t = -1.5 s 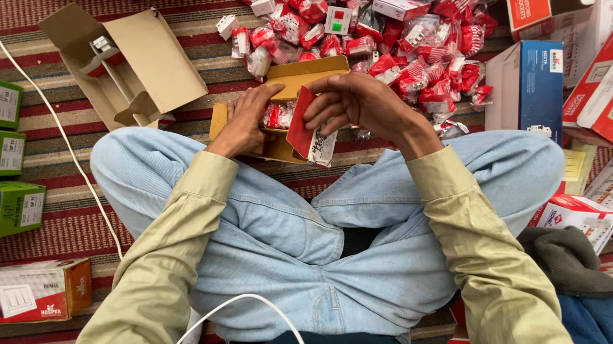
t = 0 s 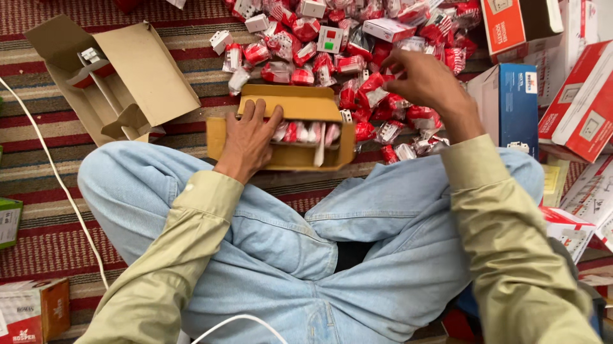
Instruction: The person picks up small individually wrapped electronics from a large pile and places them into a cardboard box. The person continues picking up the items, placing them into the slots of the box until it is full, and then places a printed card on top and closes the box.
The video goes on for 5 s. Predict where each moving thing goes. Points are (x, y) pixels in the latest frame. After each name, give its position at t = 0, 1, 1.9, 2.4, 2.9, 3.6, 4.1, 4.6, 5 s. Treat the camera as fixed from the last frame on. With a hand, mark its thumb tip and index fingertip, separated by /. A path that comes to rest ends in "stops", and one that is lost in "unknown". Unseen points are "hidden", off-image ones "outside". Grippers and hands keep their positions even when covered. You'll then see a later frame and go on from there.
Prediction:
small cardboard box with yellow interior: (287, 134) (298, 128) (301, 130) (304, 132) (305, 134) (304, 131) (294, 133) stops
red and white wrapped switch: hidden hidden hidden hidden hidden outside (290, 59) (288, 68) (315, 65)
left hand: (261, 146)/(277, 107) (290, 119)/(290, 100) (294, 120)/(282, 109) (296, 120)/(284, 111) (295, 109)/(278, 108) (293, 106)/(283, 105) (298, 58)/(296, 51) (287, 71)/(294, 43) (293, 85)/(298, 60)
right hand: (384, 86)/(382, 69) (341, 118)/(349, 84) (340, 111)/(356, 113) (354, 138)/(361, 122) (337, 39)/(342, 2) (323, 3)/outside (290, 83)/(292, 54) (296, 69)/(294, 54) (312, 75)/(318, 55)

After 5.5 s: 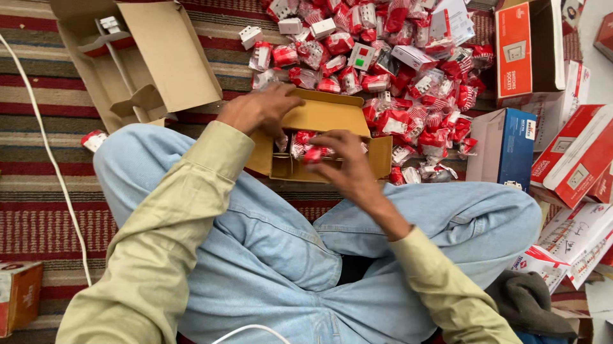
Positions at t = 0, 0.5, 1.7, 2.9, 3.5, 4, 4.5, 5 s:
red and white wrapped switch: (314, 155) (281, 172) stops
red and white wrapped switch: hidden hidden (362, 2) (297, 172) stops
red and white wrapped switch: hidden hidden hidden hidden (359, 22) (339, 102) (315, 172) (312, 175)
left hand: (282, 146)/(301, 105) (283, 142)/(294, 122) (288, 170)/(292, 107) (290, 151)/(295, 103) (322, 146)/(295, 106) (328, 98)/(325, 100) (310, 134)/(294, 124) (305, 133)/(301, 119)
right hand: (307, 172)/(310, 143) (276, 182)/(277, 162) (355, 8)/outside (343, 111)/(339, 99) (355, 28)/(366, 13) (328, 117)/(341, 93) (316, 182)/(309, 166) (346, 122)/(335, 104)

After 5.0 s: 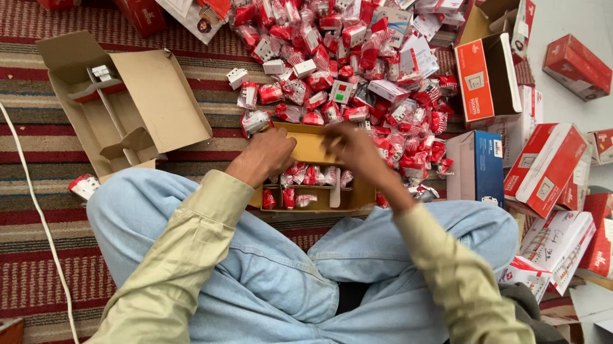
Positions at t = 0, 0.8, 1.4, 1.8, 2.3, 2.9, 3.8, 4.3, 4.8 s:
red and white wrapped switch: hidden (347, 53) (309, 195) (307, 195) stops
red and white wrapped switch: hidden hidden hidden hidden hidden hidden (335, 53) (322, 126) (325, 196)
left hand: (292, 161)/(288, 148) (312, 205)/(320, 147) (296, 213)/(318, 150) (307, 206)/(316, 149) (304, 207)/(316, 152) (311, 209)/(319, 151) (313, 121)/(308, 133) (319, 118)/(319, 126) (319, 178)/(326, 148)
right hand: (331, 150)/(320, 133) (340, 60)/(351, 45) (312, 206)/(307, 187) (308, 201)/(306, 184) (335, 77)/(338, 56) (325, 34)/(335, 14) (343, 44)/(339, 41) (334, 125)/(327, 114) (325, 203)/(325, 189)

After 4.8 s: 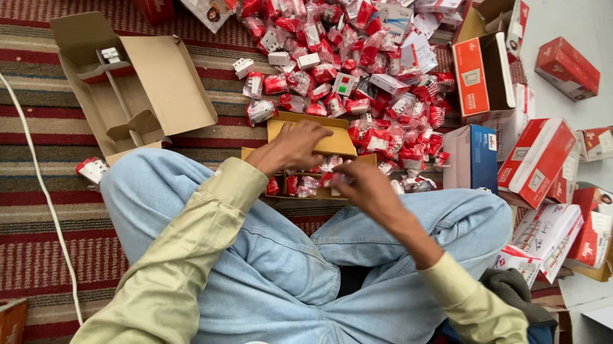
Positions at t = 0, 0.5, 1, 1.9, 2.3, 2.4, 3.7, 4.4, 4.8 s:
red and white wrapped switch: (330, 180) (321, 179) (319, 189) stops
red and white wrapped switch: hidden hidden hidden (351, 26) (352, 77) (354, 78) hidden hidden hidden
red and white wrapped switch: hidden hidden hidden hidden hidden hidden hidden (363, 84) (333, 106)
left hand: (325, 163)/(332, 134) (302, 182)/(325, 141) (314, 182)/(324, 142) (320, 178)/(324, 141) (327, 120)/(317, 127) (325, 129)/(314, 134) (319, 156)/(314, 145) (330, 108)/(327, 105) (326, 102)/(328, 87)
right hand: (331, 185)/(331, 173) (319, 191)/(324, 182) (316, 196)/(320, 179) (343, 36)/(348, 15) (369, 70)/(352, 84) (372, 71)/(354, 87) (367, 67)/(363, 63) (368, 80)/(364, 78) (324, 123)/(342, 81)

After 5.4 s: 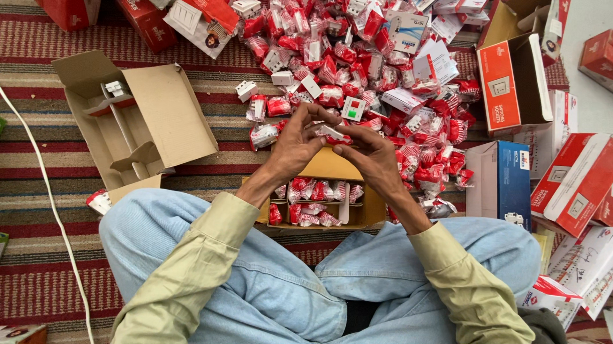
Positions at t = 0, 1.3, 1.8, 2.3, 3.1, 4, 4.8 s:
red and white wrapped switch: hidden (390, 82) (363, 124) (343, 147) (393, 46) hidden hidden
red and white wrapped switch: hidden hidden hidden hidden hidden (346, 139) (343, 153)
left hand: (325, 139)/(328, 112) (315, 156)/(315, 143) (334, 127)/(336, 116) (343, 142)/(340, 140) (329, 147)/(324, 151) (336, 147)/(342, 123) (342, 162)/(342, 139)
right hand: (336, 151)/(342, 127) (383, 90)/(390, 77) (365, 136)/(374, 117) (344, 150)/(349, 130) (394, 48)/(395, 55) (350, 156)/(352, 131) (347, 173)/(349, 148)

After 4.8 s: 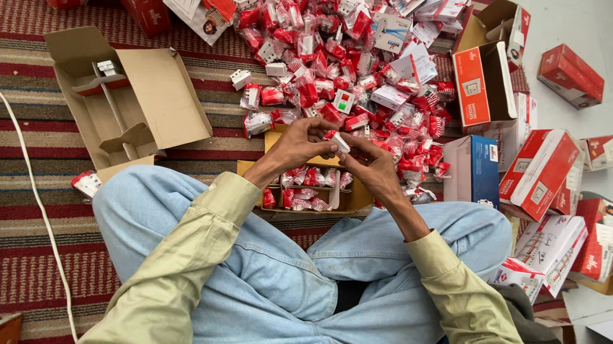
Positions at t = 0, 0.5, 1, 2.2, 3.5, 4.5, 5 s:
red and white wrapped switch: (336, 141) (346, 161) (325, 196) (326, 193) stops
left hand: (336, 148)/(336, 127) (328, 169)/(332, 133) (300, 195)/(320, 157) (322, 201)/(330, 150) (320, 192)/(326, 155) (322, 152)/(316, 146) (328, 142)/(320, 149)
right hand: (341, 158)/(343, 135) (351, 169)/(351, 151) (321, 198)/(327, 189) (323, 199)/(327, 191) (362, 52)/(358, 41) (358, 57)/(364, 46) (347, 21)/(357, 10)

